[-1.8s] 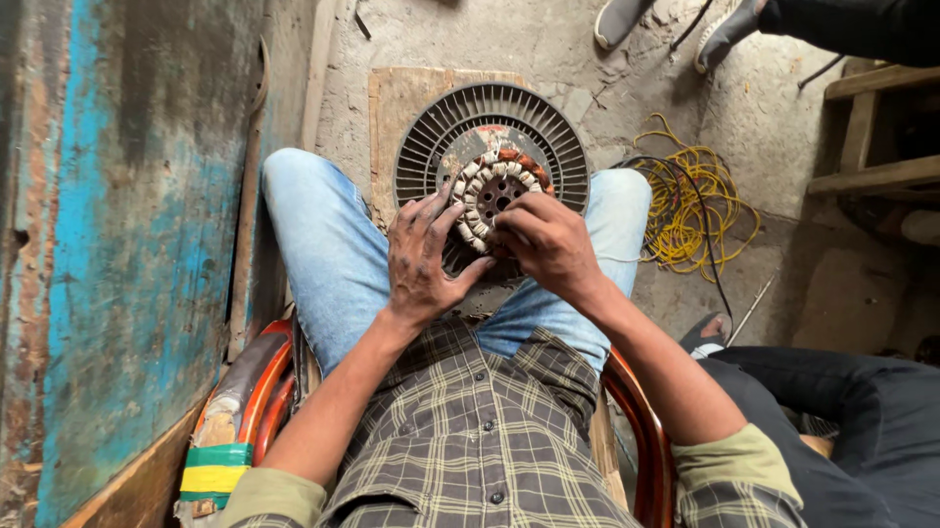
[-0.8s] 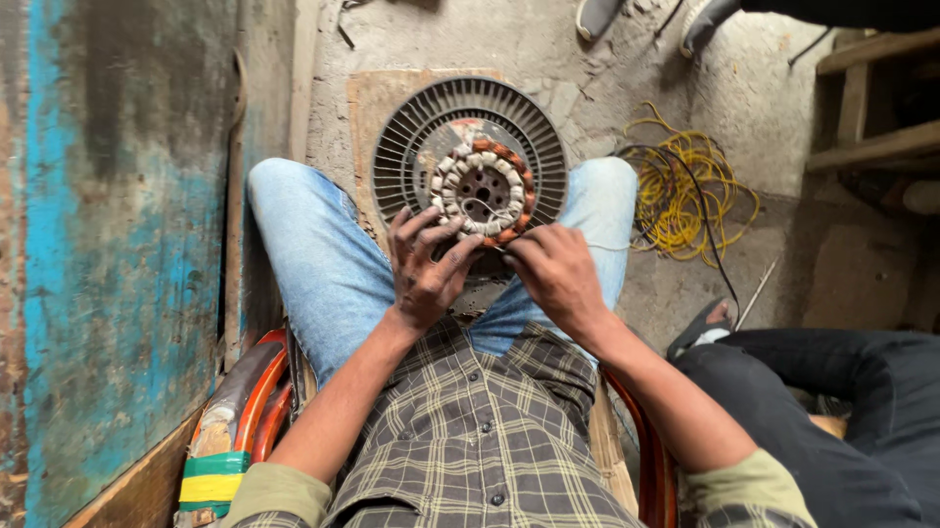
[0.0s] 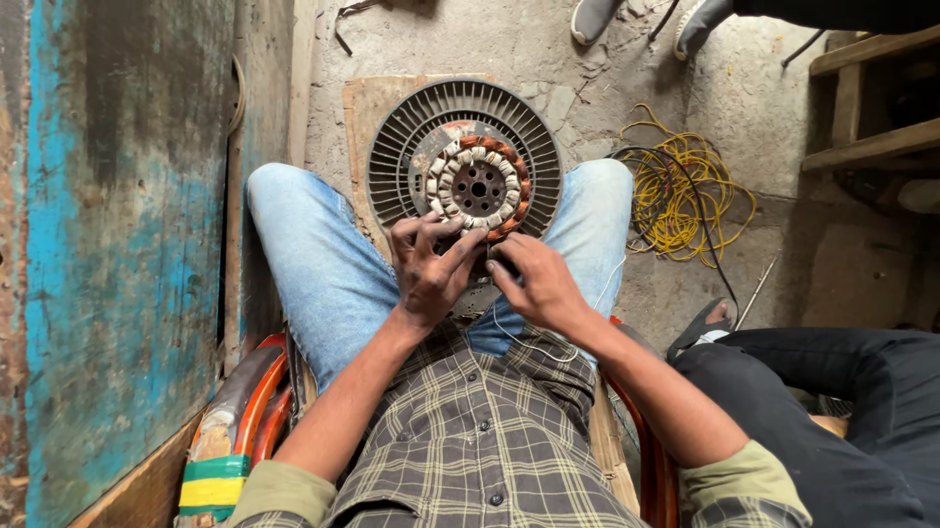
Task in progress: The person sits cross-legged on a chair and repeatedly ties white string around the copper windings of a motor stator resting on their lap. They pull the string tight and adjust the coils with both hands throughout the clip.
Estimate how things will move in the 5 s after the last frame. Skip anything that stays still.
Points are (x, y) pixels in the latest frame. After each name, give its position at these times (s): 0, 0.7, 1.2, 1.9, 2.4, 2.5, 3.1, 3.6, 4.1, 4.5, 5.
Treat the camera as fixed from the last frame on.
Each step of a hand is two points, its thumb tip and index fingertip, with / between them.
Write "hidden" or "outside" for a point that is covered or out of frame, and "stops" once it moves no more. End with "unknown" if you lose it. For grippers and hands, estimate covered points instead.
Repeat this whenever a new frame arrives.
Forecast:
white string: (514, 337) (515, 331) (484, 298) (477, 275) (515, 304) (507, 298) (466, 251) (477, 254) (440, 275) (333, 258) (343, 245)
left hand: (479, 248)/(481, 230) (472, 252)/(486, 242) (475, 261)/(474, 250) (457, 269)/(465, 258) (463, 324)/(471, 305) (453, 313)/(456, 288) (314, 279)/(320, 271) (304, 269)/(331, 273) (376, 289)/(392, 270) (439, 322)/(433, 298) (453, 317)/(448, 266)
right hand: (488, 273)/(491, 259) (493, 297)/(489, 297) (484, 313)/(490, 308) (452, 316)/(459, 319) (559, 301)/(556, 308) (554, 311)/(549, 307) (613, 243)/(611, 231) (558, 264)/(556, 250) (515, 281)/(516, 266) (476, 319)/(476, 308) (500, 307)/(500, 295)

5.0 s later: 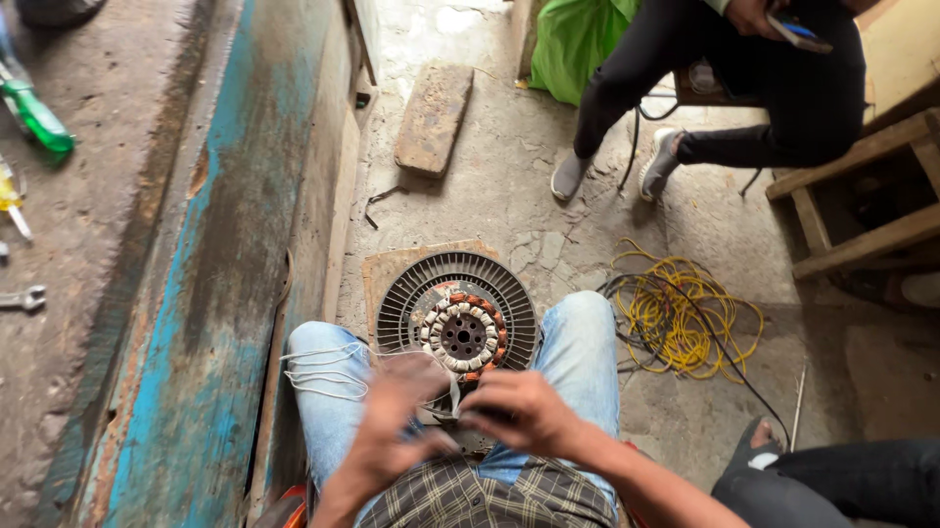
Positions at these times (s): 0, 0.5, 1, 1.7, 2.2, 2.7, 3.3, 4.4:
white string: (335, 373) (333, 367) (338, 359) (342, 364) (330, 361) (325, 367) (327, 364) (315, 356)
left hand: (436, 428)/(427, 380) (371, 400)/(340, 363) (277, 370)/(246, 361) (434, 443)/(438, 443) (504, 444)/(498, 413) (467, 413)/(470, 400) (454, 386)/(461, 399) (441, 382)/(441, 381)
right hand: (477, 413)/(476, 402) (476, 400)/(476, 389) (505, 366)/(504, 357) (506, 349)/(504, 333) (511, 350)/(504, 325) (483, 400)/(478, 384) (498, 389)/(497, 376) (495, 360)/(500, 352)

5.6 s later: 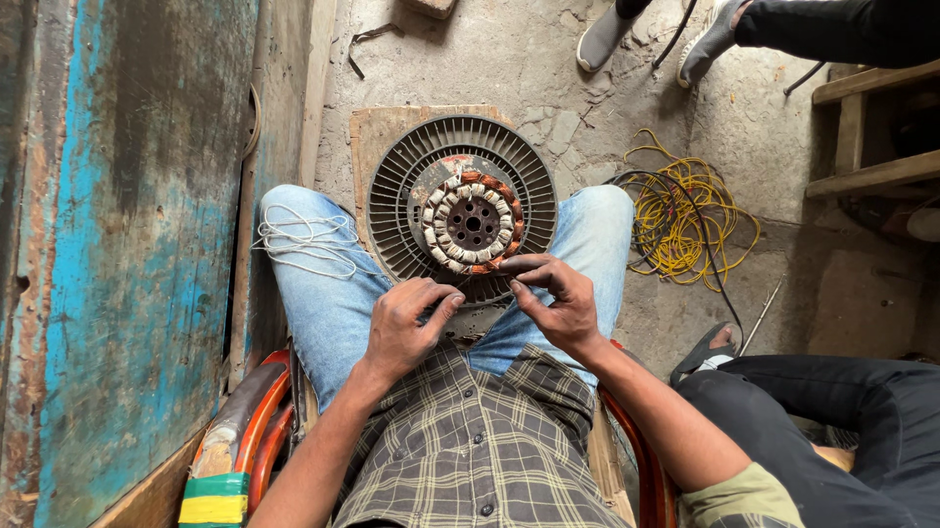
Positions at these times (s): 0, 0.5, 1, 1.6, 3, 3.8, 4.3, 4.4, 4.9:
white string: (311, 243) (310, 245) (313, 255) (352, 270) (480, 274) (510, 273) (513, 275) (475, 278) (506, 272)
left hand: (461, 300)/(455, 297) (469, 299)/(460, 277) (465, 299)/(478, 282) (479, 361)/(482, 358) (448, 305)/(461, 304) (443, 310)/(456, 309) stops
right hand: (514, 287)/(521, 282) (500, 255)/(501, 246) (487, 258)/(491, 243) (478, 336)/(472, 315) (687, 291)/(689, 276) (674, 279)/(669, 279) (593, 291)/(598, 262) (521, 294)/(530, 272) (548, 292)/(560, 267)

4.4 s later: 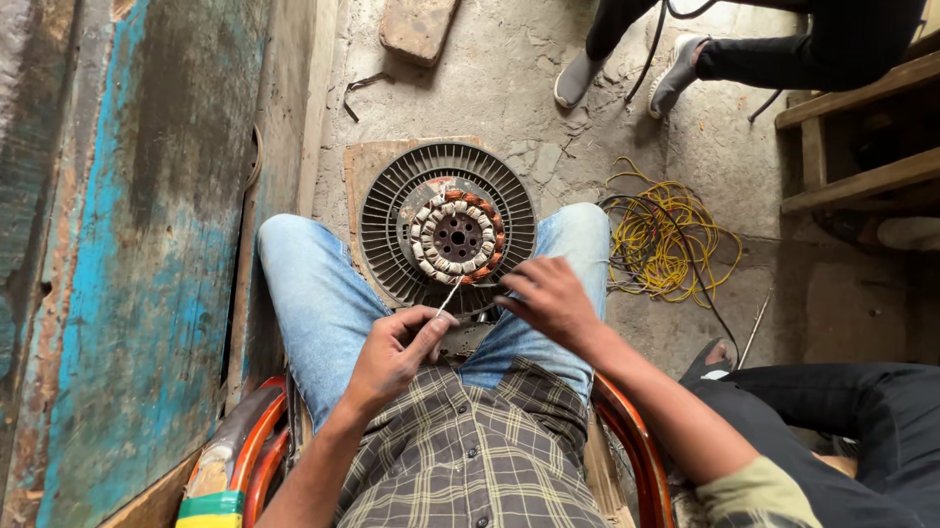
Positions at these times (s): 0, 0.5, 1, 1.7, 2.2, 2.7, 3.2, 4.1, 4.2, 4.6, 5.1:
white string: (470, 286) (500, 279) (530, 273) (454, 280) (473, 235) (474, 232) (489, 241) (486, 355) stops
left hand: (445, 324)/(457, 325) (443, 318)/(456, 320) (445, 320)/(456, 313) (437, 275)/(458, 280) (444, 267)/(439, 251) (464, 289)/(466, 269) (475, 284)/(474, 271) (470, 280)/(471, 262) (471, 282)/(472, 263) (472, 280)/(473, 263) (470, 282)/(476, 271)
right hand: (516, 301)/(523, 279) (542, 297)/(551, 273) (668, 269)/(675, 265) (469, 298)/(463, 285) (472, 271)/(467, 258) (469, 255)/(474, 243) (493, 263)/(514, 253) (483, 294)/(494, 285) (482, 301)/(493, 297) (480, 305)/(481, 295) (488, 317)/(490, 306)

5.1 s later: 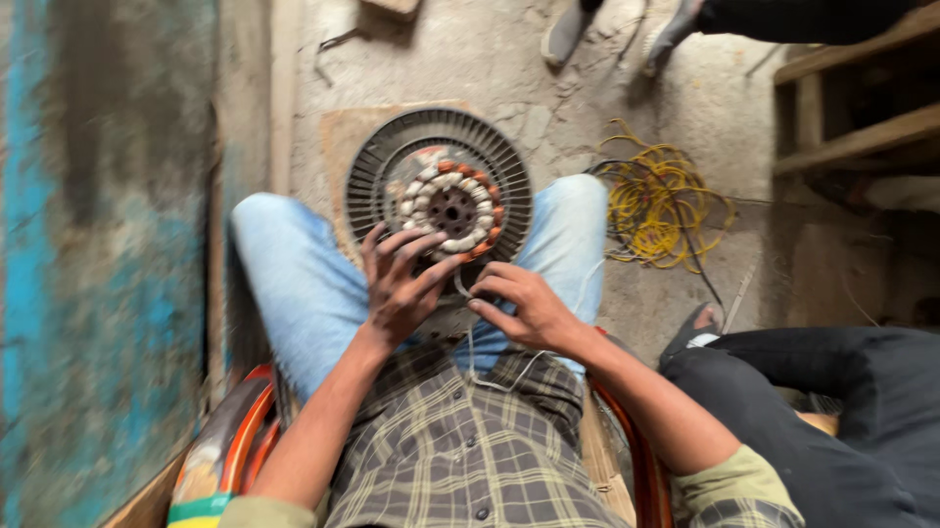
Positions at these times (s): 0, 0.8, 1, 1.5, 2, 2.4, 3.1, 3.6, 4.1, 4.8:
white string: (473, 349) (459, 306) (468, 274) (462, 288) (473, 309) (454, 323) (474, 317) (445, 245) (386, 255) (360, 278)
left hand: (451, 271)/(457, 260) (446, 270)/(448, 264) (445, 270)/(448, 264) (446, 274)/(445, 272) (461, 326)/(464, 303) (452, 338)/(456, 309) (419, 341)/(417, 305) (299, 277)/(264, 249) (233, 271)/(227, 264) (376, 309)/(355, 261)
right hand: (471, 308)/(473, 297) (464, 331)/(465, 318) (461, 325)/(459, 319) (454, 341)/(459, 332) (492, 297)/(488, 301) (465, 327)/(461, 319) (489, 331)/(492, 318) (547, 253)/(544, 242) (543, 250)/(545, 241) (487, 295)/(489, 281)

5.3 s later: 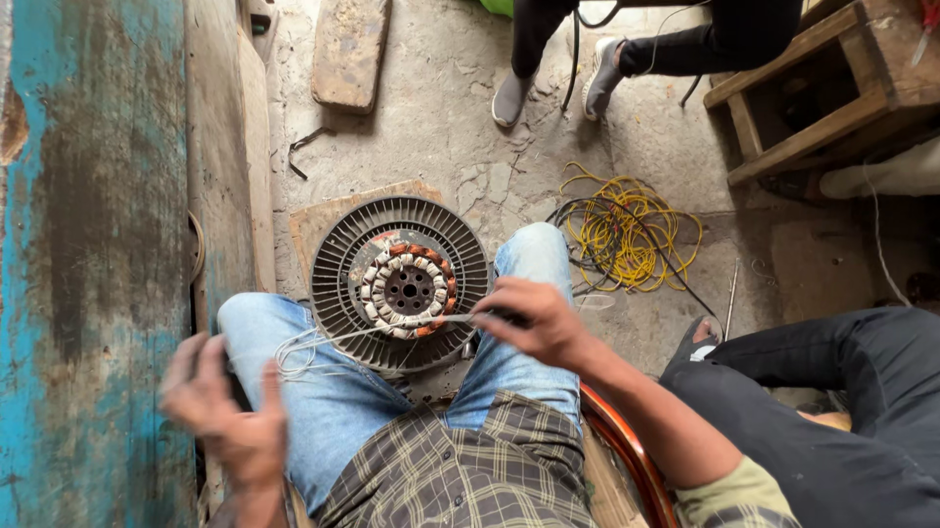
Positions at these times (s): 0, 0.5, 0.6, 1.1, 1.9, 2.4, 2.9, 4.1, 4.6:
white string: (323, 346) (322, 347) (304, 360) (318, 345) (299, 366) (298, 371) (296, 370) (282, 357) (280, 352)
left hand: (279, 368)/(238, 355) (271, 358)/(246, 349) (338, 366)/(298, 342) (253, 370)/(231, 353) (416, 420)/(424, 417) (453, 376)/(439, 348) (421, 366)/(423, 354) (412, 348)/(414, 339) (397, 342)/(397, 335)
right hand: (474, 329)/(474, 319) (474, 321)/(476, 314) (453, 351)/(455, 342) (481, 307)/(480, 298) (495, 279)/(496, 266) (489, 302)/(478, 291) (451, 363)/(445, 348) (441, 331)/(444, 319) (438, 320)/(444, 311)

